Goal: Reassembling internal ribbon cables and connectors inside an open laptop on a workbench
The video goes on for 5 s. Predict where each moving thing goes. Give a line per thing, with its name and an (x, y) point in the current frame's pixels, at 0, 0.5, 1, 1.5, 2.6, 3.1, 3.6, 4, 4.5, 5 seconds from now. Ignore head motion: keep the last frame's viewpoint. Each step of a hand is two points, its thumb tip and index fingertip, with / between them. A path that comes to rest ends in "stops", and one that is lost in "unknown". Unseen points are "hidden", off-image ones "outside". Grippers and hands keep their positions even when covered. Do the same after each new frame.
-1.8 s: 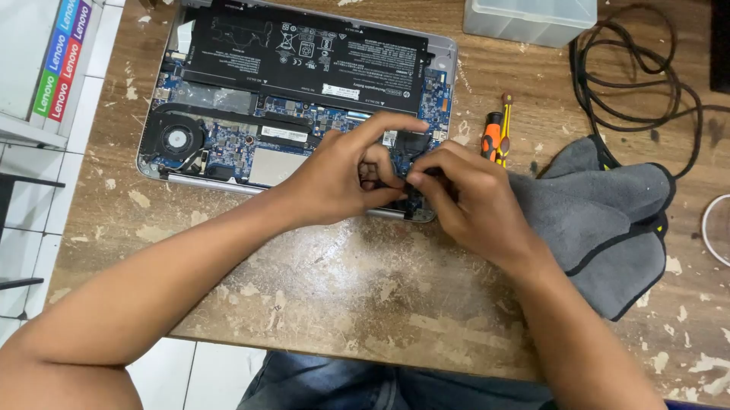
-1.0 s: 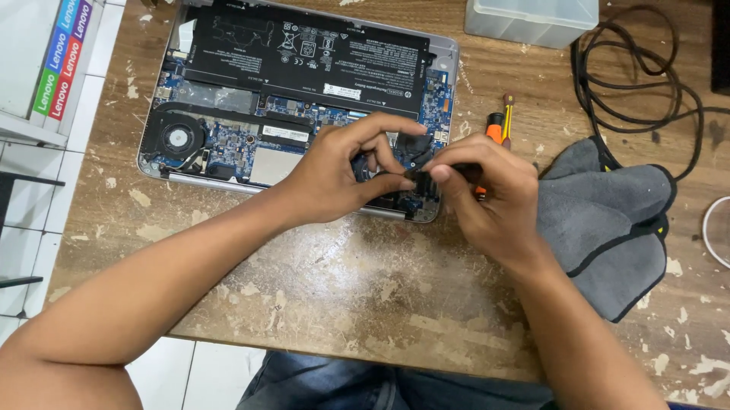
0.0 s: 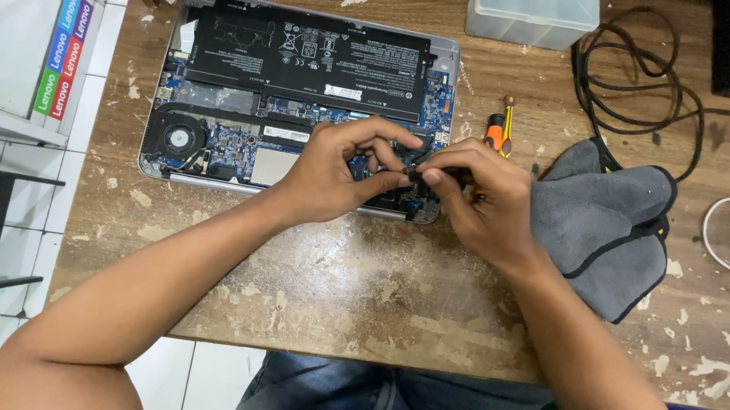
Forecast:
small black hand tool: (449, 172) (453, 164) (446, 170) (450, 165) (448, 164) (454, 163) (446, 168) (443, 168) (434, 177) (437, 178)
black cable with metal connector: (407, 173) (407, 166) (408, 168) (402, 169) (400, 176) (401, 177) (401, 177) (402, 183) (403, 193) (403, 192)
left hand: (409, 179)/(419, 142) (406, 169)/(419, 158) (408, 171)/(421, 164) (408, 176)/(417, 162) (404, 181)/(416, 131) (404, 183)/(415, 133) (402, 182)/(414, 134) (401, 187)/(417, 138) (392, 204)/(430, 151) (390, 201)/(433, 138)
right hand: (422, 164)/(419, 168) (434, 158)/(429, 158) (422, 162)/(417, 164) (432, 156)/(424, 162) (431, 163)/(428, 169) (439, 158)/(431, 163) (430, 165)/(424, 169) (426, 164)/(420, 171) (415, 175)/(411, 175) (418, 176)/(414, 177)

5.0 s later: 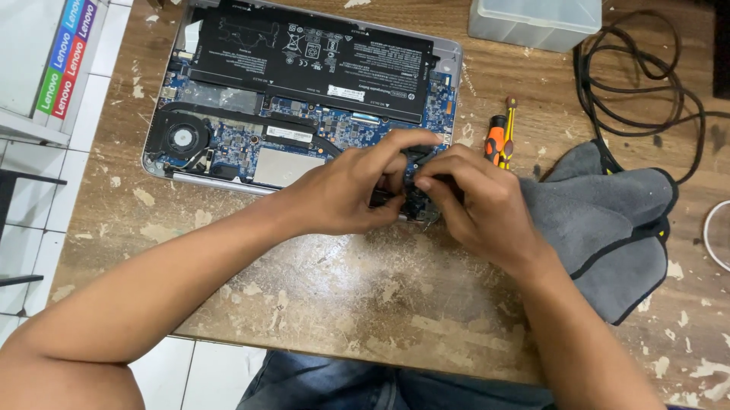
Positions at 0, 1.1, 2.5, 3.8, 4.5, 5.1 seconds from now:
small black hand tool: (440, 179) (434, 187) (437, 177) (460, 159) (449, 169) (449, 164)
black cable with metal connector: (406, 192) (404, 195) (408, 186) (412, 172) (409, 175) (412, 180)
left hand: (393, 201)/(436, 139) (392, 203)/(437, 128) (401, 193)/(435, 153) (412, 175)/(421, 167) (405, 184)/(416, 138) (404, 190)/(418, 141)
right hand: (421, 176)/(417, 178) (411, 187)/(408, 186) (420, 179)/(412, 177) (442, 152)/(433, 153) (427, 163)/(423, 167) (430, 163)/(426, 169)

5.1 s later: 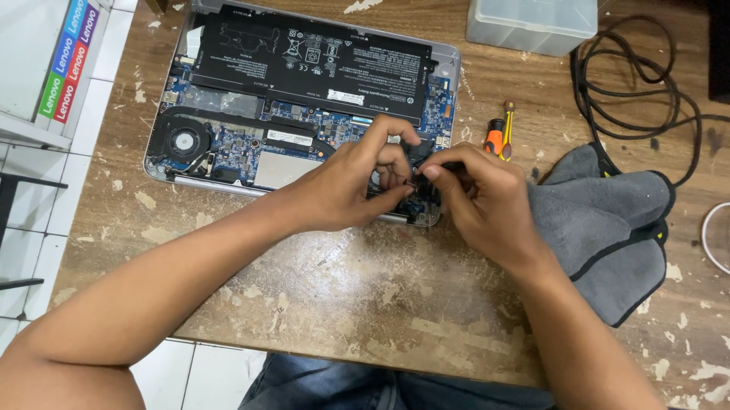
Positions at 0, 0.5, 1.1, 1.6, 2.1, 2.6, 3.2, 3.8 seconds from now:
left hand: (403, 194)/(417, 146) (404, 191)/(418, 148) (407, 187)/(417, 146) (406, 188)/(418, 145) (404, 185)/(417, 141) (407, 187)/(419, 147) (409, 187)/(427, 151) (412, 193)/(424, 182)
right hand: (429, 167)/(425, 173) (427, 169)/(422, 177) (427, 167)/(422, 173) (426, 169)/(420, 172) (429, 170)/(425, 174) (426, 164)/(424, 172) (436, 159)/(433, 166) (441, 156)/(439, 168)

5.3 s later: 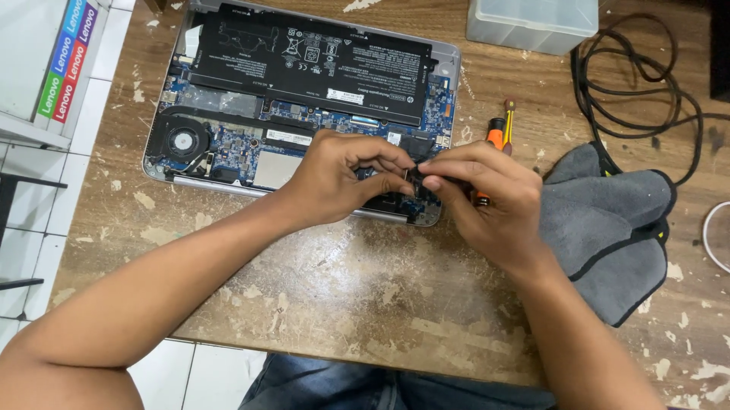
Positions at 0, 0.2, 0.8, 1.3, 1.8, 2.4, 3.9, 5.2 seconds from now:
right hand: (424, 172)/(418, 171) (423, 168)/(417, 165) (427, 172)/(422, 174) (426, 171)/(419, 171) (432, 175)/(426, 187) (423, 175)/(416, 180) (434, 178)/(426, 190) (432, 174)/(425, 181)

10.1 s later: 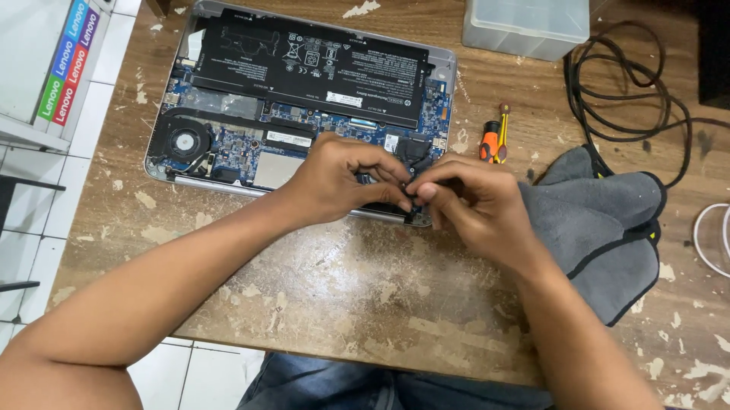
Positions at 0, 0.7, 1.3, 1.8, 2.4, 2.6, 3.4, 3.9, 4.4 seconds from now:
small black hand tool: (443, 183) (443, 179) (438, 180) (441, 176) (442, 173) (452, 169) (459, 168) (442, 178) (456, 166)
right hand: (421, 183)/(415, 189) (423, 178)/(415, 181) (418, 182)/(409, 180) (423, 176)/(414, 173) (421, 167)/(414, 164) (431, 161)/(425, 158) (446, 165)/(432, 166) (422, 179)/(415, 181) (440, 167)/(427, 170)

